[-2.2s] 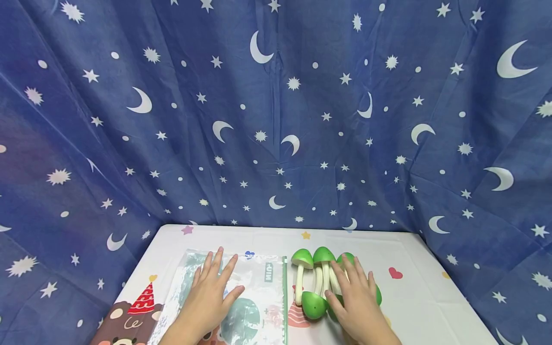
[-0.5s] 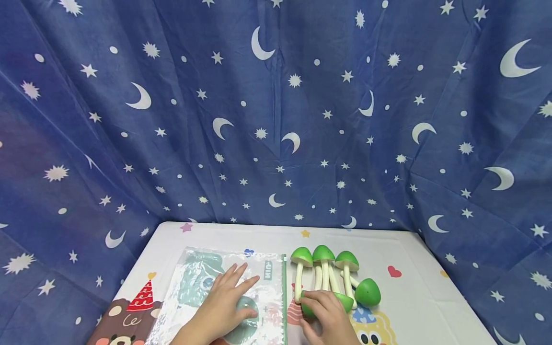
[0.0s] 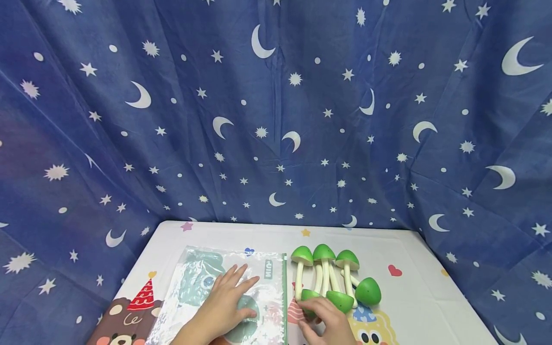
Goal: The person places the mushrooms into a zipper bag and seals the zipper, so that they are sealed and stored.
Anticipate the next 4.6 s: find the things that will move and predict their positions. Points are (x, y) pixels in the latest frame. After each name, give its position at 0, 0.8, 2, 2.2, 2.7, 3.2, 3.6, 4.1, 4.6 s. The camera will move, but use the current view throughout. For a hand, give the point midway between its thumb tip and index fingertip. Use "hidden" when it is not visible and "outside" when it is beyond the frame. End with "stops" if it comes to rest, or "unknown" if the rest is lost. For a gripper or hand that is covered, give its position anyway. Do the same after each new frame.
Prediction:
left hand: (257, 295) (258, 302) (252, 300) (253, 301) (253, 299) (252, 298) (249, 303) (247, 301) (248, 295)
right hand: (296, 314) (290, 325) (286, 328) (282, 330) (280, 327) (276, 329) (274, 331) stops

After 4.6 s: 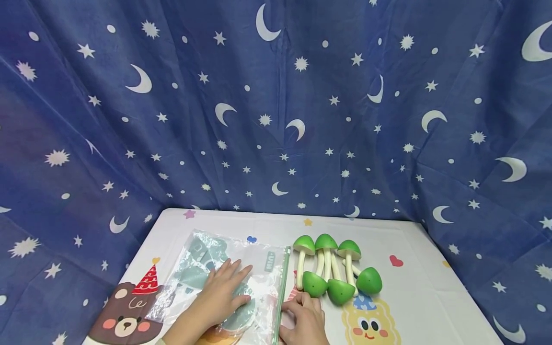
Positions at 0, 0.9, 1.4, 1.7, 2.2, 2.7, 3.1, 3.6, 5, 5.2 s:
clear zipper bag with green seal: (223, 286) (223, 285) (221, 286) (221, 286) (220, 286) (220, 286) (218, 288) (217, 290) stops

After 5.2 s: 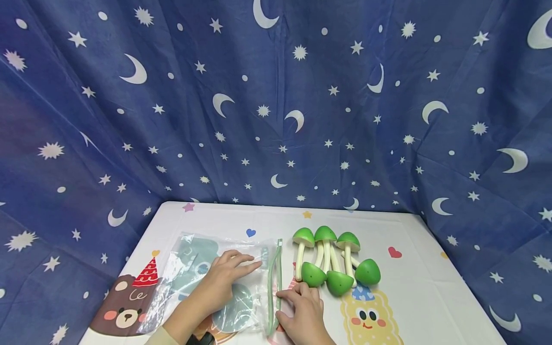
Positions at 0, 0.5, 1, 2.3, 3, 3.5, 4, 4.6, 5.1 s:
left hand: (244, 271) (245, 273) (255, 274) (280, 285) (275, 288) (274, 291) (270, 292) stops

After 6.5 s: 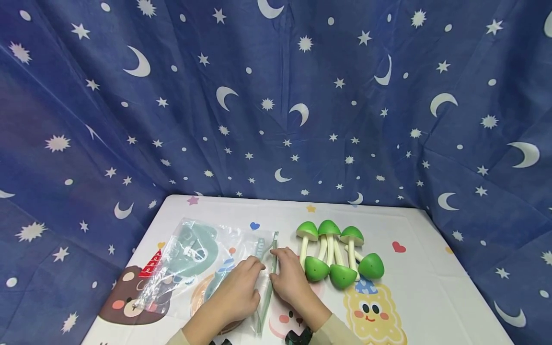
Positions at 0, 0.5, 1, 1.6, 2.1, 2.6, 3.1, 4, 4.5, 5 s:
left hand: (259, 278) (257, 277) (255, 284) (257, 285) (258, 285) (253, 281) (249, 284) (254, 283) (258, 280) (257, 280)

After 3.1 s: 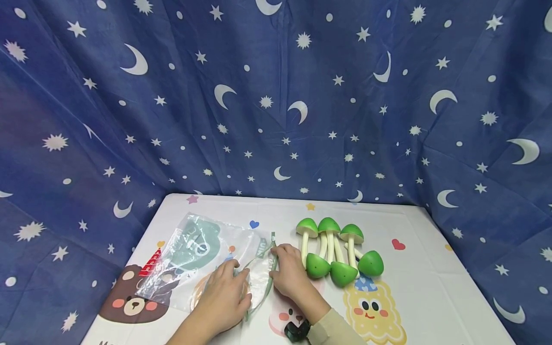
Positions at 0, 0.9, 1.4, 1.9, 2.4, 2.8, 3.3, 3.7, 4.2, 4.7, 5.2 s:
left hand: (248, 282) (253, 281) (258, 277) (257, 278) (258, 277) (260, 276) (269, 286) (265, 288) (257, 279) stops

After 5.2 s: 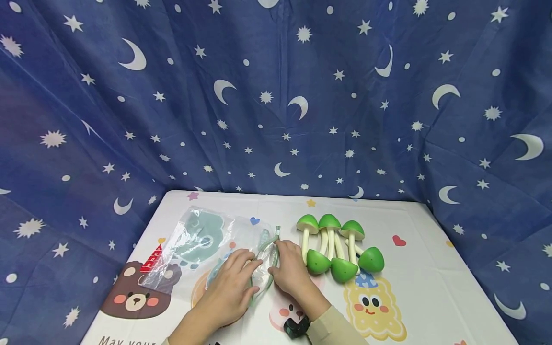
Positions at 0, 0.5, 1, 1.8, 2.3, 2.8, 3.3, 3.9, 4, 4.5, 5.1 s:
right hand: (272, 255) (271, 255) (271, 255) (270, 254) (269, 253) (272, 251) (279, 245) (293, 235) (296, 232) (311, 220) (316, 216)

